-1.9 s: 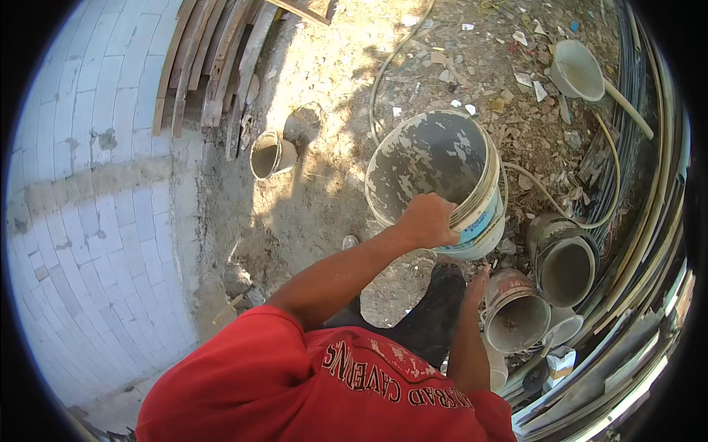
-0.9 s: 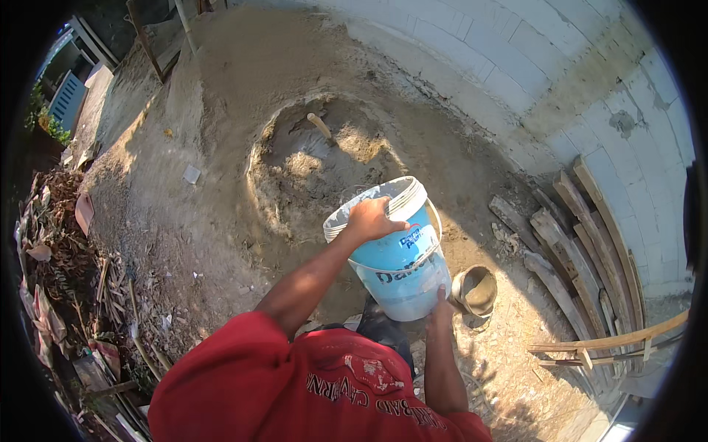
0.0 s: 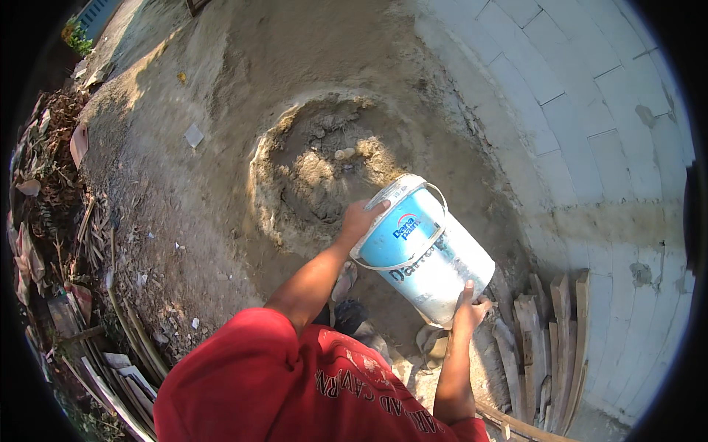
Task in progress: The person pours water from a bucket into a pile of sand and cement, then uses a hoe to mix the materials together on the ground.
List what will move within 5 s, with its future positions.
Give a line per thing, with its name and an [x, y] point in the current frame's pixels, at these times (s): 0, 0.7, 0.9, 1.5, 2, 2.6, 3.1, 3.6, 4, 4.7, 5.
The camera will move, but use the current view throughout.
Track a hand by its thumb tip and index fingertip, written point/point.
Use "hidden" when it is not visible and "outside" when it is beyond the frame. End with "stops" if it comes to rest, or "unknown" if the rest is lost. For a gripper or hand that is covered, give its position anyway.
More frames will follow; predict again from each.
blue and white paint bucket: [423, 254] [421, 284] [410, 316] [365, 355] [365, 354] [362, 351] stops
hoe with wooden handle: [345, 155] [345, 155] [345, 155] [345, 155] [339, 192] [362, 188] [362, 199] [386, 85] [374, 91] [398, 84] [386, 112]
left hand: [386, 204]/[381, 208] [427, 325]/[428, 301] [402, 372]/[402, 360] [356, 173]/[363, 152] [327, 235]/[326, 239] [385, 223]/[382, 232] [389, 274]/[382, 277] [409, 119]/[405, 128] [391, 102]/[387, 107] [420, 107]/[419, 110] [409, 118]/[409, 121]
right hand: [470, 281]/[477, 296] [451, 357]/[454, 355] [422, 356]/[435, 357] [351, 368]/[358, 372] [381, 325]/[385, 323] [372, 209]/[374, 216] [356, 217]/[361, 220] [377, 78]/[380, 80] [366, 79]/[366, 83] [389, 76]/[394, 79] [379, 107]/[381, 107]

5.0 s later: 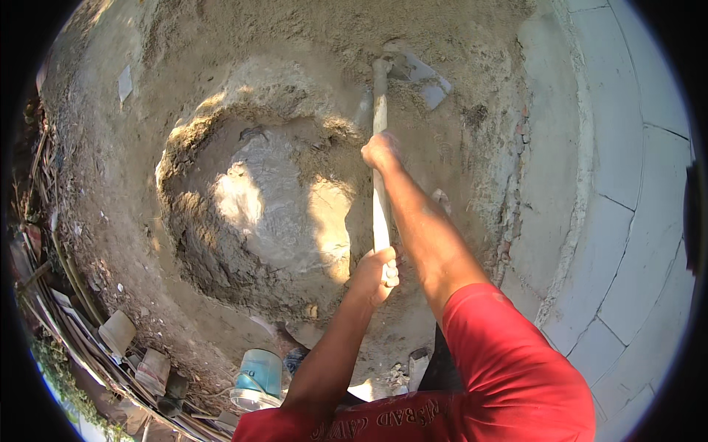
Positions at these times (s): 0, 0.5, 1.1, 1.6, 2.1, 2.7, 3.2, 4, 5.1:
hoe with wooden handle: [381, 160] [377, 229] [384, 217] [355, 190] [240, 103] [283, 63] [292, 161] [305, 182] [244, 179]
left hand: [395, 250]/[392, 255] [344, 400]/[336, 396] [384, 302]/[379, 302] [358, 370]/[351, 361] [270, 192]/[268, 193] [302, 190]/[295, 183] [297, 309]/[292, 296] [323, 303]/[319, 304] [286, 316]/[282, 308]
right hand: [370, 150]/[376, 146] [349, 261]/[364, 256] [377, 197]/[379, 200] [312, 261]/[328, 251] [231, 114]/[243, 118] [257, 82]/[271, 87] [263, 199]/[274, 201] [289, 208]/[315, 179] [220, 236]/[234, 228]

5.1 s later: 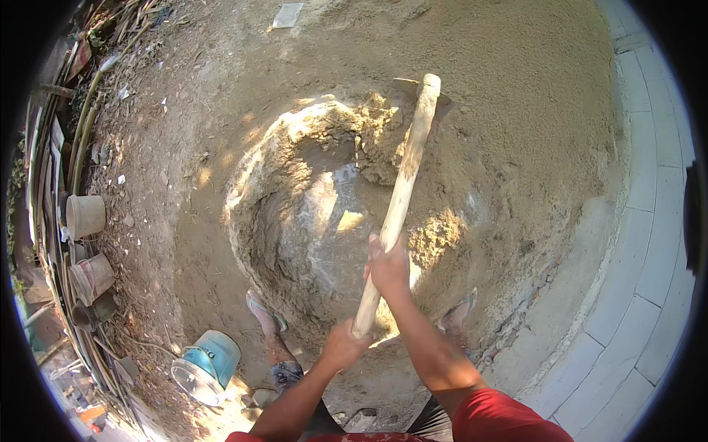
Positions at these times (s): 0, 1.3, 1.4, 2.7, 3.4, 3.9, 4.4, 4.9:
hoe with wooden handle: [400, 199] [330, 114] [321, 127] [311, 175] [306, 250] [345, 143] [381, 181] [403, 196]
left hand: [375, 330]/[362, 321] [352, 191]/[346, 193] [351, 209]/[346, 211] [329, 314]/[316, 307] [326, 378]/[314, 368] [342, 223]/[336, 217] [353, 307]/[341, 298] [372, 297]/[363, 288]
right hand: [374, 233]/[386, 233] [318, 117]/[325, 123] [316, 136]/[325, 141] [286, 245]/[305, 237] [294, 300]/[305, 297] [334, 151]/[339, 159] [358, 218]/[361, 222] [381, 214]/[383, 221]

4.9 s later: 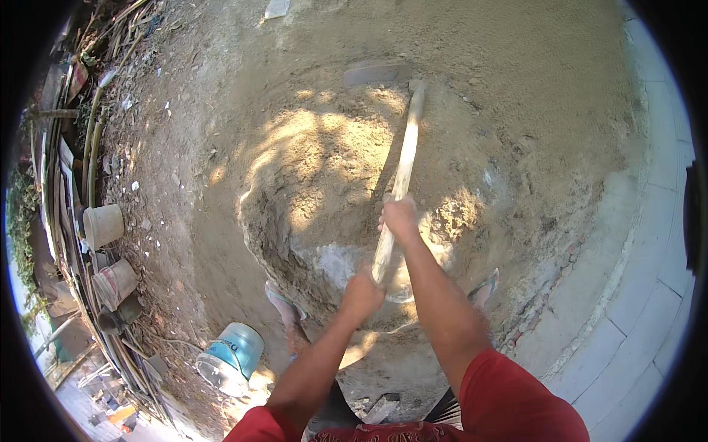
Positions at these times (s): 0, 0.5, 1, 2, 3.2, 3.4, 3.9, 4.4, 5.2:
hoe with wooden handle: [403, 177] [443, 98] [418, 231] [480, 250] [467, 252] [396, 266] [392, 254] [370, 290] [340, 227]
left hand: [377, 287]/[369, 277] [406, 192]/[398, 181] [359, 347]/[349, 336] [398, 339]/[393, 326] [396, 361]/[386, 350] [398, 366]/[388, 364] [394, 369]/[388, 365] [409, 378]/[404, 380] [394, 329]/[390, 331]
right hand: [381, 199]/[385, 205] [422, 107]/[421, 115] [386, 268]/[394, 263] [454, 269]/[456, 269] [458, 236]/[460, 241] [390, 247]/[395, 250] [363, 299]/[377, 282] [361, 294]/[370, 290] [328, 244]/[341, 235]

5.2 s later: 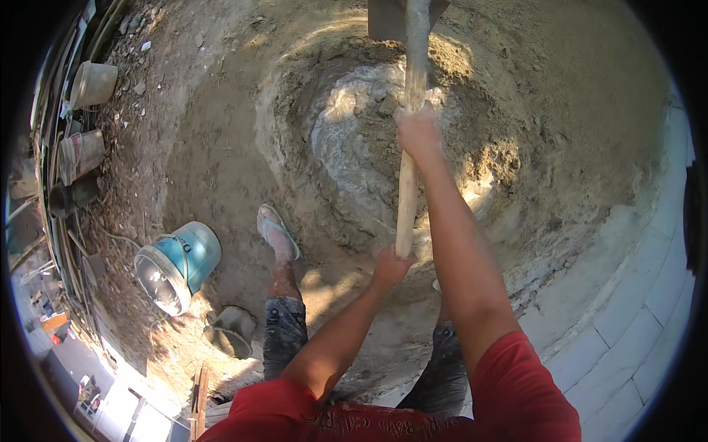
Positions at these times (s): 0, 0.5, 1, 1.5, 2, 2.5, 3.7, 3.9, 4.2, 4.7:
hoe with wooden handle: [413, 116] [414, 229] [432, 171] [483, 237] [419, 224] [477, 201] [387, 118] [415, 199] [426, 237] [422, 201]
left hand: [416, 263]/[408, 266] [395, 357]/[385, 355] [406, 289]/[395, 291] [379, 319]/[374, 310] [358, 331]/[348, 326] [374, 287]/[367, 278] [368, 283]/[356, 283] [434, 315]/[427, 321] [409, 371]/[399, 363] [382, 317]/[373, 307]
right hand: [398, 124]/[411, 125] [391, 259]/[403, 256] [426, 157]/[435, 165] [446, 239]/[448, 242] [409, 202]/[416, 213] [472, 174]/[469, 185] [366, 131]/[371, 150] [400, 178]/[407, 185] [405, 243]/[420, 239] [413, 179]/[413, 186]

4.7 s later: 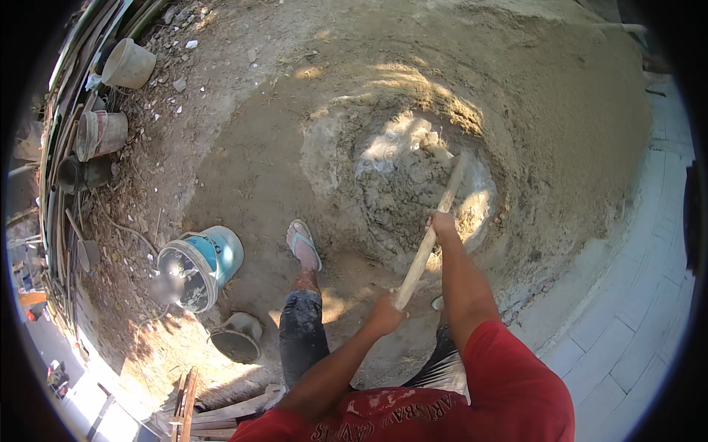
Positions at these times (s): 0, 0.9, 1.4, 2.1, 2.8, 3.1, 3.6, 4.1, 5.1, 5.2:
hoe with wooden handle: [435, 227] [345, 197] [321, 72] [395, 72] [393, 129] [415, 143] [398, 122] [432, 185] [448, 126] [465, 132]
left hand: [404, 313]/[395, 307] [192, 181]/[207, 177] outside outside [367, 44]/[370, 42] [377, 16]/[380, 22] [337, 33]/[337, 24] [389, 110]/[388, 101] [458, 25]/[458, 26] [482, 20]/[482, 27]
right hand: [426, 211]/[426, 216] [374, 175]/[368, 179] [361, 91]/[350, 98] [418, 98]/[405, 102] [393, 141]/[387, 141] [450, 124]/[439, 128] [405, 120]/[391, 122] [444, 188]/[434, 186] [448, 136]/[442, 131] [488, 126]/[480, 122]

